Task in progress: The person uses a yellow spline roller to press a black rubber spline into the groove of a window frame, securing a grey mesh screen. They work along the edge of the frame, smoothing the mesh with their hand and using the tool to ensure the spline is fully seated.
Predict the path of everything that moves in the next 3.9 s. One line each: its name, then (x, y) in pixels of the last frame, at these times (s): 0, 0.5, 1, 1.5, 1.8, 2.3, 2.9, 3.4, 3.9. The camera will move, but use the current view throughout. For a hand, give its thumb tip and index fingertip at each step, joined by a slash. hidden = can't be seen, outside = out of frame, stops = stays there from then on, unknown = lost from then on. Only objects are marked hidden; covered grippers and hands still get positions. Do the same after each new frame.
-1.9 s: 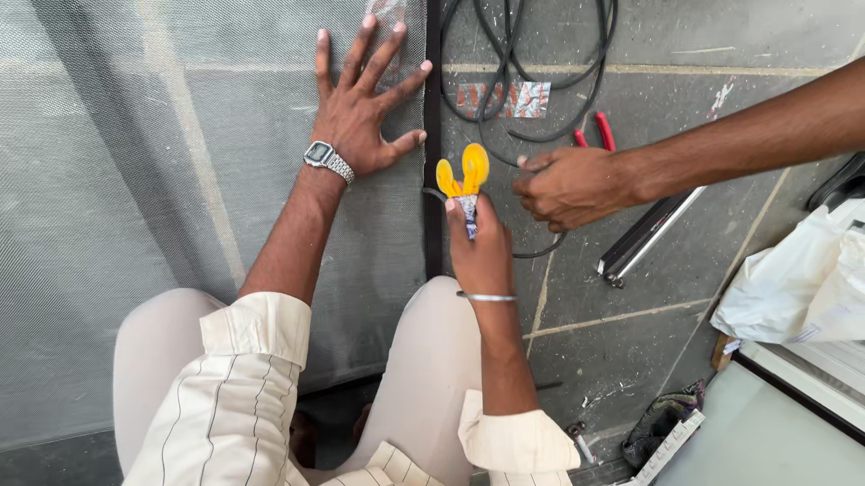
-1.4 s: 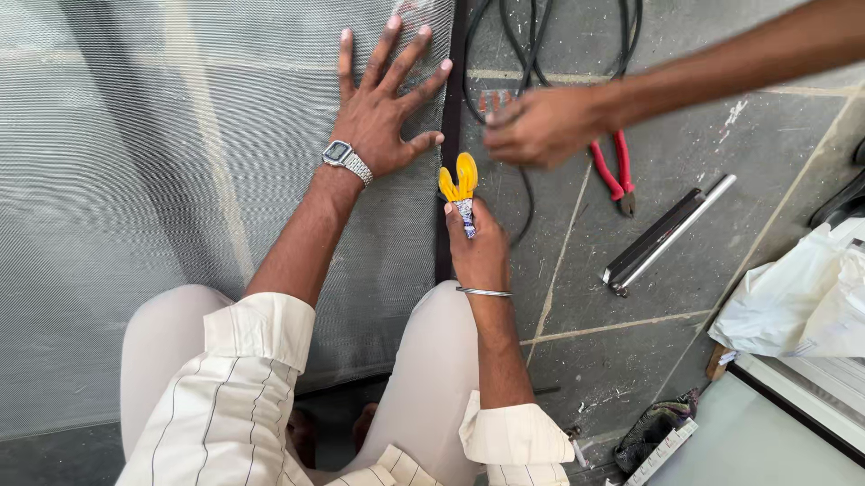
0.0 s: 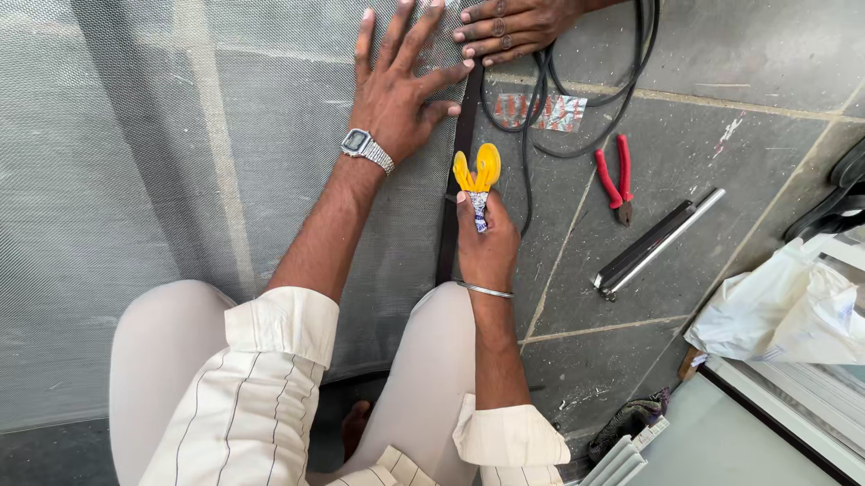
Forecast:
yellow spline roller: (477, 186) (474, 173) (474, 146) (475, 147) (473, 148) (482, 127) (481, 116) (498, 64) (501, 57)
left hand: (455, 105)/(461, 73) (459, 101)/(463, 67) (455, 101)/(467, 63) (461, 90)/(466, 60) (457, 84)/(463, 52) (465, 89)/(480, 54) (462, 43)/(461, 28) (470, 37)/(459, 26) (471, 33)/outside
right hand: (460, 193)/(465, 191) (458, 183)/(465, 185) (455, 156)/(462, 156) (459, 157)/(464, 155) (454, 156)/(463, 153) (461, 137)/(470, 133) (463, 119)/(472, 112) (475, 88)/(481, 84) (481, 74)/(485, 57)

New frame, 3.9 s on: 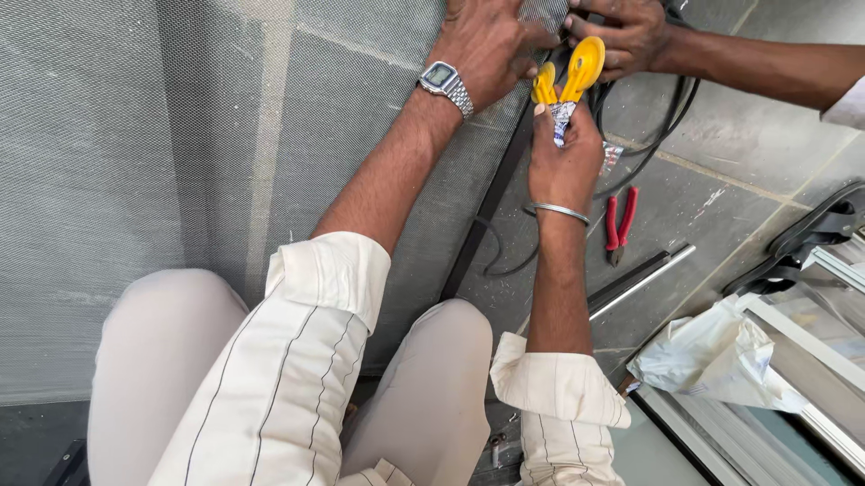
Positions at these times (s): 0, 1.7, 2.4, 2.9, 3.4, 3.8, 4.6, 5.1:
yellow spline roller: (564, 99) (559, 168) (564, 135) (558, 132) (543, 204) (497, 239) (493, 231) (502, 226)
left hand: (535, 69)/(551, 38) (530, 61)/(540, 42) (530, 66)/(508, 48) unknown
right hand: (542, 110)/(547, 94) (521, 160)/(529, 162) (519, 136)/(527, 136) (519, 128)/(541, 131) (529, 206)/(533, 190) (482, 242)/(478, 245) (481, 235)/(476, 241) (482, 229)/(479, 236)

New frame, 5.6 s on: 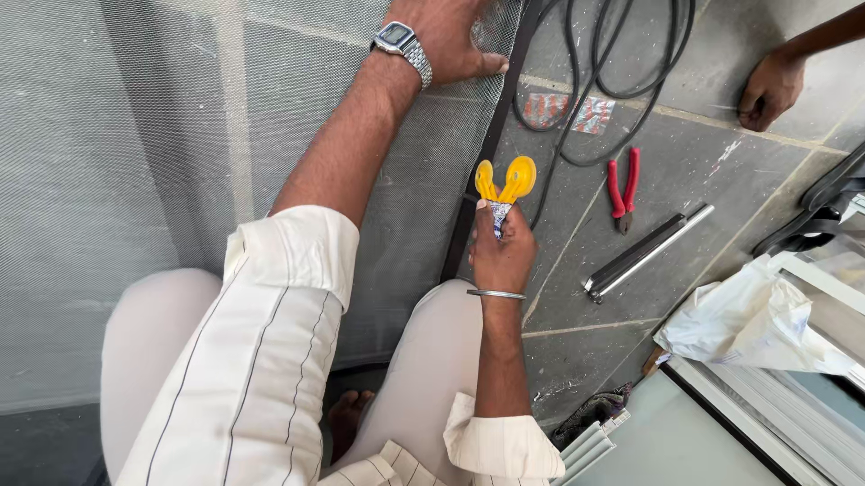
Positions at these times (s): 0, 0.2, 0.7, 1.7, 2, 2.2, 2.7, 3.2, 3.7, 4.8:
yellow spline roller: (501, 198) (502, 212) (494, 213) (490, 212) (490, 210) (491, 208) (494, 208) (489, 209) (502, 212) (485, 198)
right hand: (479, 209)/(478, 203) (480, 208)/(481, 195) (479, 219)/(479, 204) (473, 212)/(474, 220) (473, 210)/(474, 218) (475, 211)/(476, 221) (476, 211)/(476, 223) (473, 209)/(473, 213) (483, 214)/(482, 206) (469, 201)/(473, 210)

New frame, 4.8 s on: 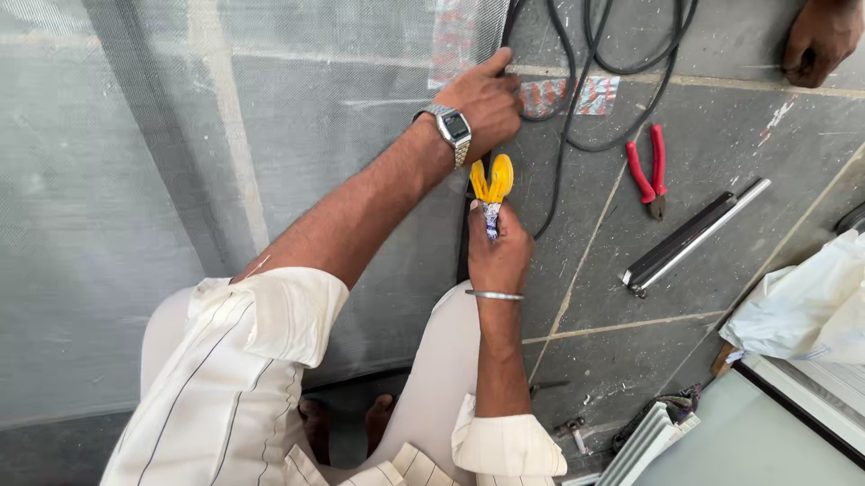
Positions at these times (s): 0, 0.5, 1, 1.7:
left hand: (485, 127)/(484, 127) (480, 150)/(488, 127) (489, 133)/(490, 124) (481, 135)/(485, 127)

